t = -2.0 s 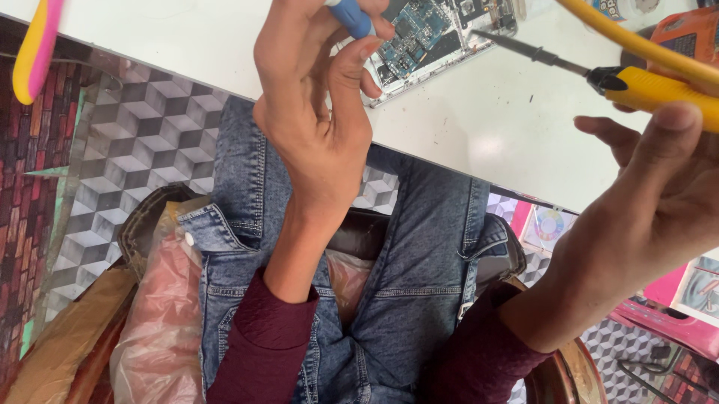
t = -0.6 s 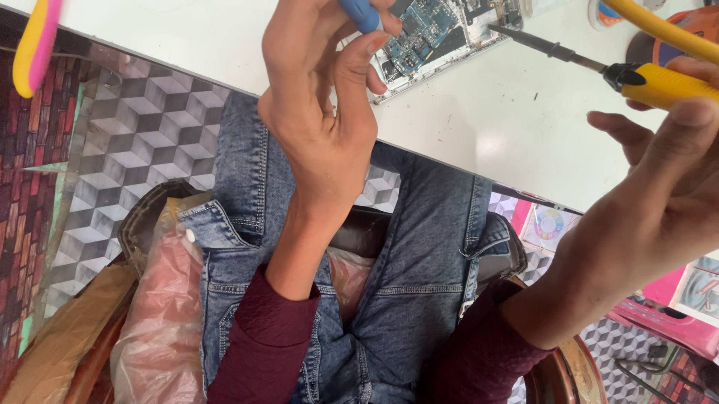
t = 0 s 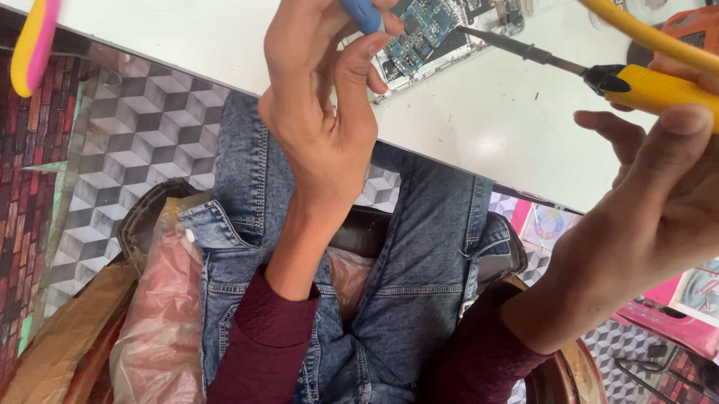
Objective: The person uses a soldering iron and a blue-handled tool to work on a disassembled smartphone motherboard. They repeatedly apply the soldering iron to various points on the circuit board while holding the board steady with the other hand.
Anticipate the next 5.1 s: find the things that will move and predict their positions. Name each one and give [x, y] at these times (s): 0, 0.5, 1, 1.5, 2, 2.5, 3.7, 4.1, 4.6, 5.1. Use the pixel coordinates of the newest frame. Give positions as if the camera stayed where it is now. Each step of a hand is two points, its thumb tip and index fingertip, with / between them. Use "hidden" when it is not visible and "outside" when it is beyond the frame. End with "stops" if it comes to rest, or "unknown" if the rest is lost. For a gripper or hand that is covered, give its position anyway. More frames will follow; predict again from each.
yellow soldering iron: [657, 90] [631, 91] [632, 89] [648, 89] [675, 73] [682, 92] [675, 137] [653, 139] [679, 148] outside
blue-handled screwdriver: [364, 13] [366, 15] [366, 12] [369, 1] outside outside outside outside outside outside
opened white smartphone with motherboard: [440, 31] [440, 31] [440, 31] [440, 31] [440, 31] [440, 31] [440, 31] [440, 31] [436, 18] [440, 16]
left hand: [365, 39]/outside [366, 37]/outside [367, 31]/outside [366, 27]/outside [377, 15]/outside [369, 2]/outside [353, 12]/outside [356, 9]/outside outside [352, 4]/outside
right hand: [675, 146]/[670, 99] [654, 132]/[650, 89] [640, 132]/[655, 99] [649, 96]/[682, 87] [644, 72]/[680, 66] [651, 86]/[678, 87] [638, 121]/[668, 112] [620, 126]/[651, 121] [668, 129]/[688, 113] outside

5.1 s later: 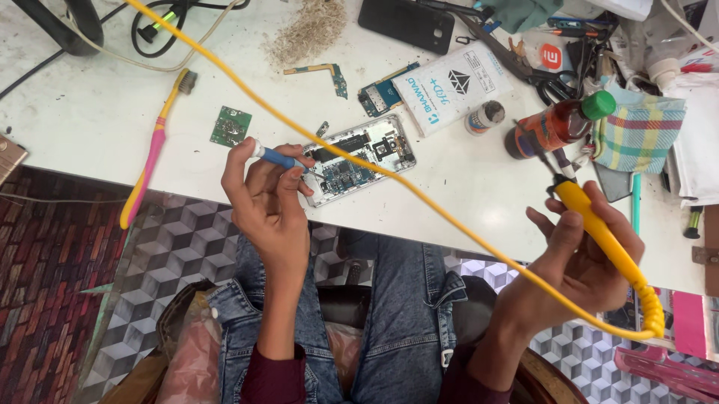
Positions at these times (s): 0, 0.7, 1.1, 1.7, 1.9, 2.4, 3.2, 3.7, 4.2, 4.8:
yellow soldering iron: [584, 211] [540, 188] [552, 192] [485, 207] [469, 201] [468, 198] [426, 190] [393, 206] [404, 209] [429, 218]
left hand: [291, 166]/[253, 139] [291, 164]/[251, 141] [290, 165]/[252, 143] [284, 166]/[249, 141] [286, 167]/[251, 142] [286, 166]/[251, 140] [283, 163]/[250, 138] [284, 165]/[252, 141] [281, 166]/[242, 136] [276, 163]/[236, 137]
right hand: [576, 208]/[598, 197] [531, 186]/[550, 176] [546, 193]/[565, 186] [483, 197]/[489, 191] [472, 192]/[481, 184] [471, 188]/[478, 182] [414, 193]/[416, 179] [387, 209]/[389, 191] [395, 212]/[399, 200] [416, 217]/[423, 208]

